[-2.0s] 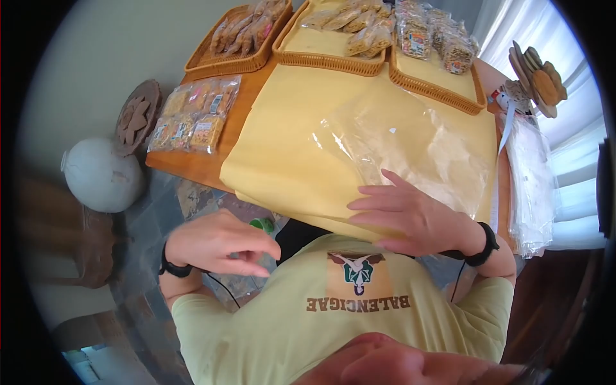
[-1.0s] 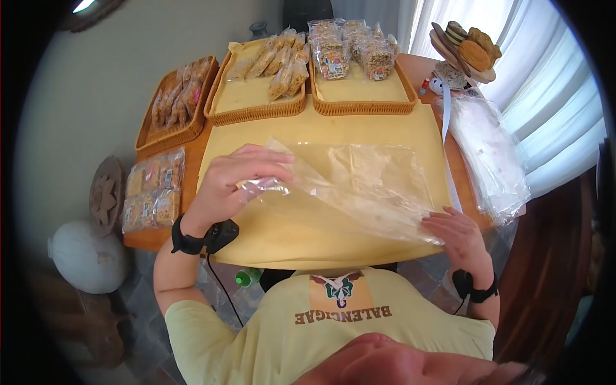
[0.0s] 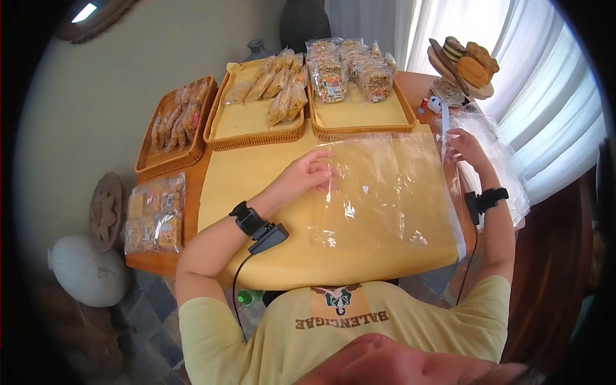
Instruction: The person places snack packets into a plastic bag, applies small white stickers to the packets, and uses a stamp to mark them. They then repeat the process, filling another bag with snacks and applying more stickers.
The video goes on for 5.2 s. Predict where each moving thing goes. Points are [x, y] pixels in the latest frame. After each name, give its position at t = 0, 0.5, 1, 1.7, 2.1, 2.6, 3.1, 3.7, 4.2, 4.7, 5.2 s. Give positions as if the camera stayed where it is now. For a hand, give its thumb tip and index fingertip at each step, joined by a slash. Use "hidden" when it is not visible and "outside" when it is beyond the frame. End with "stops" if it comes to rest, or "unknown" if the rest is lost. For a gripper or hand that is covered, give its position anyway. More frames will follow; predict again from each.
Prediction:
large clear plastic bag: [385, 191] [384, 186] [383, 187] [397, 184] [397, 186] [405, 191] [416, 195] [420, 195] [423, 190] [422, 197] [405, 197]
pale golden snack packet: hidden hidden hidden hidden [278, 99] [292, 144] [390, 169] [403, 173] [413, 165] [426, 181] [424, 176]
left hand: [329, 171]/[334, 153] [320, 169]/[328, 155] [322, 173]/[332, 171] [299, 110]/[295, 88] [281, 119]/[285, 93] [276, 142]/[273, 118] [383, 175]/[384, 159] [386, 194]/[395, 182] [398, 181]/[398, 168] [390, 193]/[415, 187] [377, 185]/[391, 166]
right hand: [448, 139]/[447, 135] [326, 223]/[330, 210] [340, 202]/[354, 202] [360, 194]/[364, 199] [353, 206]/[361, 208] [352, 206]/[361, 208] [340, 225]/[345, 225] [344, 227]/[349, 229] [350, 223]/[355, 224] [342, 235]/[340, 230] [348, 225]/[338, 200]

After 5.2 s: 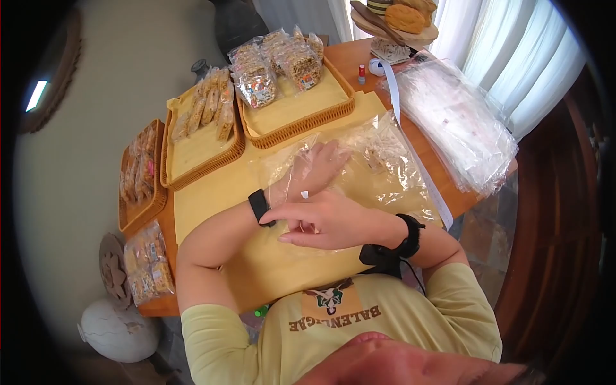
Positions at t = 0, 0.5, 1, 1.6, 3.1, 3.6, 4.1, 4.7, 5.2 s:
large clear plastic bag: [351, 185] [355, 183] [363, 185] [348, 189] [358, 186] [365, 185] [364, 189] [345, 183] [337, 182]
pale golden snack packet: [381, 149] [381, 140] [381, 137] [373, 138] stops
golden snack packet with orange label: hidden hidden hidden hidden [294, 196] [399, 170] [402, 168] [390, 166] [390, 166]
left hand: [332, 174]/[340, 151] [349, 187]/[370, 170] [358, 183]/[375, 160] [340, 188]/[354, 161] [277, 188]/[287, 182] [372, 194]/[378, 171] [370, 185]/[398, 172] [270, 211]/[282, 205] [258, 92]/[258, 81]
right hand: [285, 238]/[264, 217] [309, 247]/[281, 213] [366, 255]/[357, 214] [369, 249]/[363, 212] [283, 246]/[298, 244] [278, 254]/[294, 248] [274, 268]/[292, 257] [287, 256]/[292, 250] [289, 251]/[296, 244]

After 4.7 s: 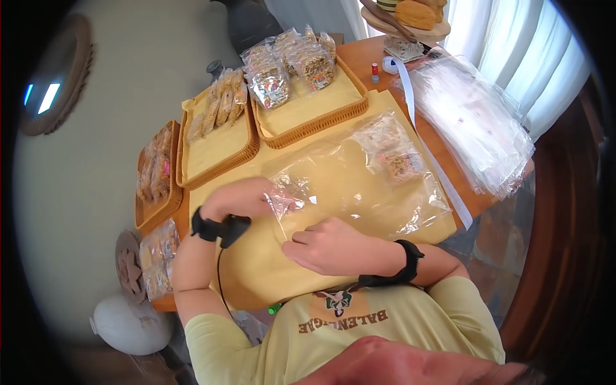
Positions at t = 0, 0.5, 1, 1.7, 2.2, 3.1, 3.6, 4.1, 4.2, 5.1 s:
large clear plastic bag: [356, 185] [348, 183] [353, 186] [349, 196] [360, 195] [374, 199] [374, 199] [362, 197] [362, 197] [355, 189]
nut snack packet with orange and blue label: [270, 90] [274, 89] [262, 85] [249, 235] [340, 195] [408, 222] [413, 220] [418, 199] [416, 202] [415, 208]
left hand: [282, 212]/[294, 206] [271, 93]/[270, 82] [261, 95]/[249, 82] [242, 220]/[251, 209] [325, 183]/[335, 171] [396, 215]/[413, 194] [385, 222]/[408, 214] [381, 203]/[413, 188] [376, 205]/[406, 189] [261, 221]/[274, 214]
right hand: [296, 257]/[302, 250] [299, 252]/[306, 245] [300, 253]/[310, 245] [311, 253]/[319, 245] [306, 269]/[307, 262] [309, 288]/[309, 280] [306, 286]/[307, 280] [305, 286]/[303, 280] [307, 283]/[305, 277] [310, 277]/[319, 268]

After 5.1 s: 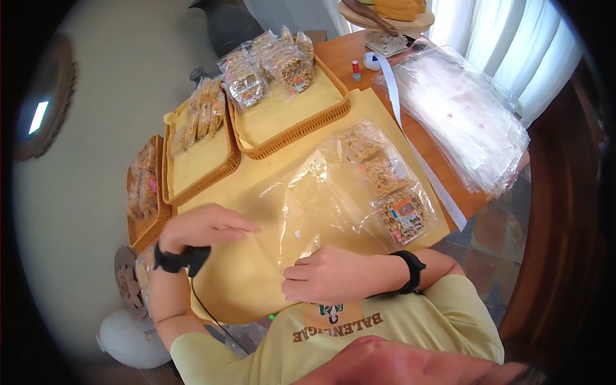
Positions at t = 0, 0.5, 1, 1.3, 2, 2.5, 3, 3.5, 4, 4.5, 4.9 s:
large clear plastic bag: [337, 202] [330, 201] [342, 205] [335, 209] [325, 215] [330, 208] [327, 211] [288, 227] [301, 216] [305, 216] [302, 221]
brown seed snack packet with orange label: [296, 75] [297, 74] [275, 70] [204, 224] [319, 179] [328, 178] [334, 161] stops
left hand: [243, 239]/[257, 230] [293, 78]/[288, 60] [272, 85]/[258, 78] [196, 234]/[195, 215] [311, 189]/[321, 189] [316, 211]/[315, 198] [327, 189]/[338, 159] [199, 232]/[202, 221] [152, 183]/[144, 186] [136, 194]/[131, 197] [156, 194]/[147, 196]
right hand: [296, 295]/[304, 286] [290, 300]/[298, 288] [298, 288]/[303, 281] [303, 296]/[300, 290] [287, 295]/[291, 288] [290, 293]/[291, 286] [293, 293]/[289, 287] [284, 291]/[287, 286] [278, 276]/[279, 272] [276, 277]/[281, 271] unknown

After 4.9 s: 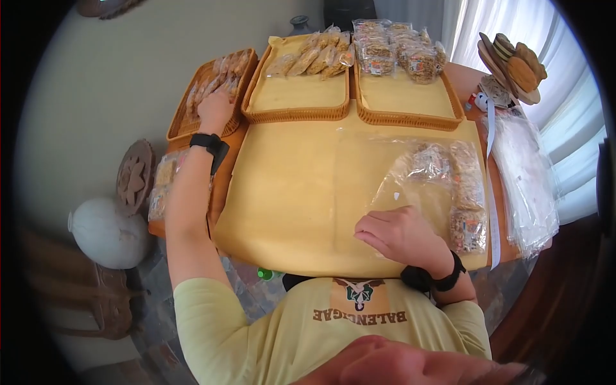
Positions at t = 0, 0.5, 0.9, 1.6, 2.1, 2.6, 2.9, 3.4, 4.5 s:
large clear plastic bag: [417, 194] [414, 197] [428, 196] [437, 198] [438, 200] [436, 199] [438, 197] [424, 193] [406, 187]
snack packet with pink label: [223, 96] [237, 107] [340, 198] [430, 209] [431, 201] [437, 204] [437, 200] [432, 202] [432, 202]
left hand: [233, 99]/[222, 97] [215, 104]/[217, 109] [333, 179]/[329, 185] [420, 188]/[427, 182] [398, 179]/[436, 188] [402, 208]/[435, 211] [407, 199]/[439, 199] [303, 186]/[325, 175] [180, 96]/[174, 98]

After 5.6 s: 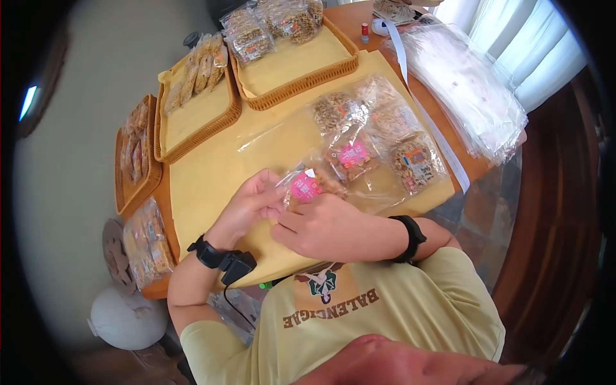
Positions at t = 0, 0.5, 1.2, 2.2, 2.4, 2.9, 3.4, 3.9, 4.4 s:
large clear plastic bag: [345, 157] [352, 158] [351, 162] [351, 155] [350, 157] [349, 163] [343, 169] [341, 170] [340, 173]
snack packet with pink label: [310, 186] [347, 198] [353, 203] [360, 191] [369, 193] [377, 180] [387, 184] stops
left hand: [280, 185]/[279, 185] [321, 197]/[314, 194] [300, 221]/[312, 212] [307, 194]/[320, 184] [316, 199]/[331, 191] [322, 207]/[347, 190] [348, 215]/[371, 189] [273, 246]/[298, 231] [249, 155]/[248, 149]
right hand: [295, 235]/[288, 227] [294, 248]/[294, 237] [297, 253]/[299, 246] [307, 255]/[309, 248] [304, 256]/[306, 249] [342, 246]/[318, 216] [364, 253]/[335, 208] [352, 243]/[336, 199] [361, 228]/[338, 214]

